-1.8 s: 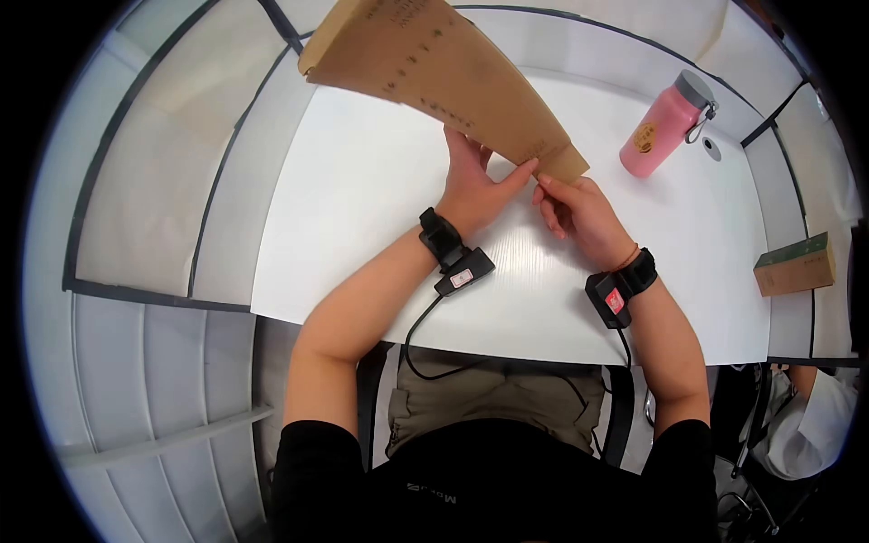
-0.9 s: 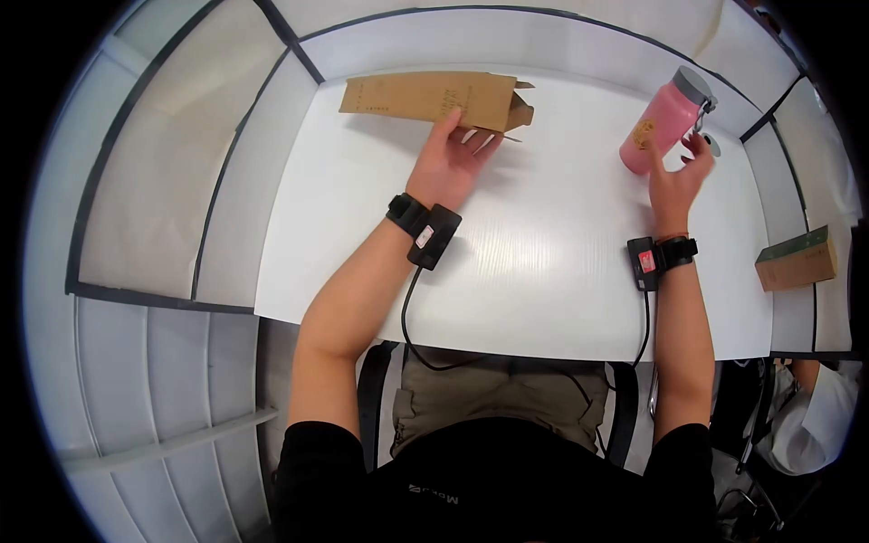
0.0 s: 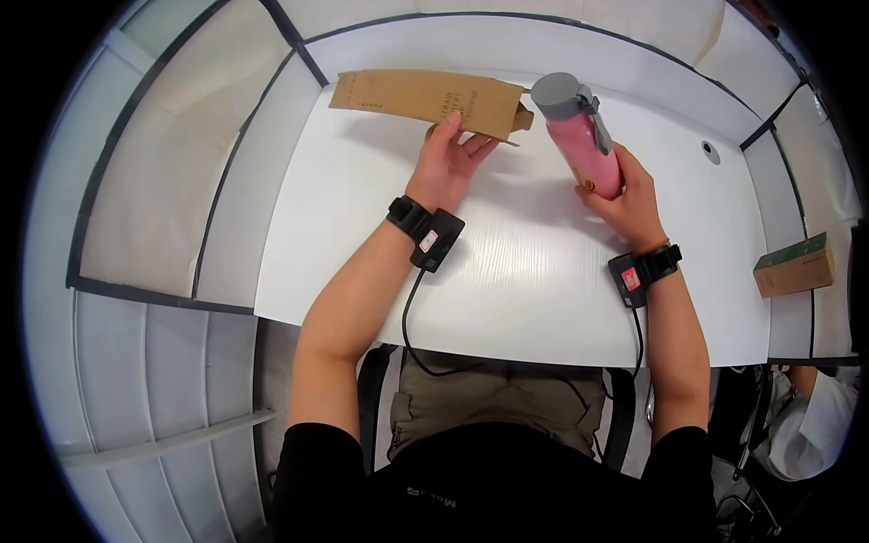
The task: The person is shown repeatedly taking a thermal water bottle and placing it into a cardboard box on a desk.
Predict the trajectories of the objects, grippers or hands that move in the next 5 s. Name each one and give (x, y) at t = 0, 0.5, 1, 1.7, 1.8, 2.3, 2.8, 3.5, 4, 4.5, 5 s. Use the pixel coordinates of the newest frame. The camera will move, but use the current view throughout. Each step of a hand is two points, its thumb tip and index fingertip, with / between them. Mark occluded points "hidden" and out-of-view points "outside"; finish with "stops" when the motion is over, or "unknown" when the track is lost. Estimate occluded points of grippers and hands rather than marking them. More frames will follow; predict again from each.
long brown cardboard box: (429, 100) (420, 94) (440, 88) (482, 106) (498, 115) (538, 134) (546, 134) (545, 131) (543, 127) stops
pink thermal bottle with grey lid: (578, 137) (557, 152) (560, 163) (536, 172) (539, 186) hidden hidden hidden hidden hidden hidden
left hand: (452, 110)/(472, 101) (449, 108)/(468, 99) (482, 123)/(468, 107) (482, 122)/(509, 131) (489, 124)/(515, 136) (524, 150)/(508, 130) (526, 204)/(516, 139) (525, 194)/(514, 141) (533, 192)/(510, 143) (534, 188)/(507, 144) (534, 201)/(510, 146)
right hand: (584, 188)/(597, 143) (582, 190)/(590, 144) (569, 198)/(582, 158) (548, 208)/(558, 159) (551, 206)/(568, 152) (543, 204)/(556, 137) (560, 194)/(569, 133) (556, 194)/(562, 135) (562, 196)/(557, 135) (563, 205)/(557, 135) (559, 195)/(562, 135)

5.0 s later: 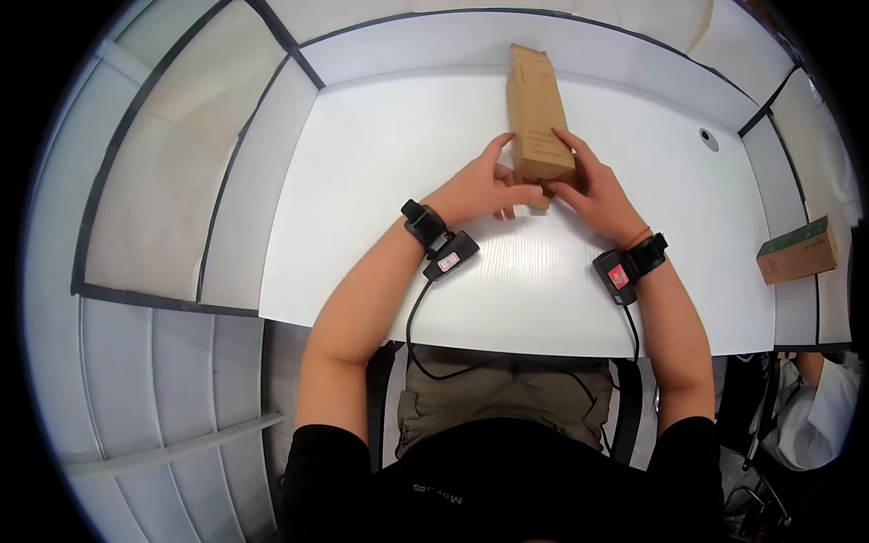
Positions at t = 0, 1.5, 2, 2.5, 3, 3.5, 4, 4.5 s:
long brown cardboard box: (539, 115) (542, 108) (549, 105) (556, 105) (556, 106) (546, 107) (545, 104) (552, 109)
left hand: (533, 193)/(507, 140) (534, 174)/(522, 126) (545, 157)/(518, 109) (543, 154)/(526, 111) (546, 156)/(524, 118) (530, 132)/(543, 154) (530, 136)/(538, 154) (562, 171)/(549, 147)
right hand: (557, 186)/(557, 126) (556, 172)/(552, 128) (558, 163)/(558, 120) (559, 161)/(584, 117) (558, 160)/(582, 116) (563, 146)/(559, 135) (543, 169)/(563, 126) (559, 159)/(570, 119)

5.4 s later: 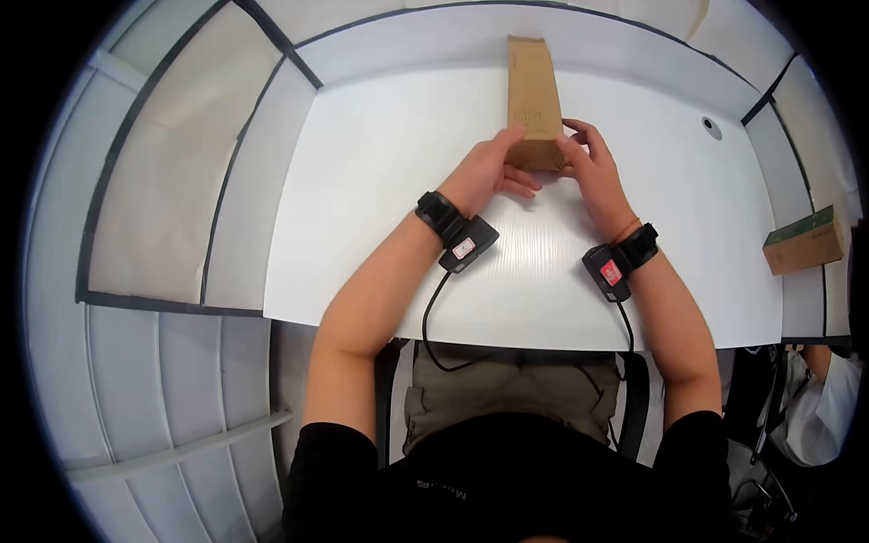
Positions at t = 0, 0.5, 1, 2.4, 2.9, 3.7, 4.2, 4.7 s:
long brown cardboard box: (534, 102) (591, 103) (555, 112) (545, 130) (542, 128) (541, 134) (545, 123) (547, 111)
left hand: (517, 125)/(534, 144) (536, 183)/(524, 127) (515, 171)/(516, 132) (524, 61)/(572, 38) (542, 80)/(563, 39) (543, 85)/(571, 59) (558, 81)/(578, 58) (553, 80)/(561, 67)
right hand: (560, 135)/(562, 124) (547, 171)/(561, 127) (566, 155)/(576, 114) (532, 104)/(556, 58) (545, 94)/(587, 42) (547, 100)/(584, 57) (566, 89)/(579, 52) (566, 84)/(578, 54)

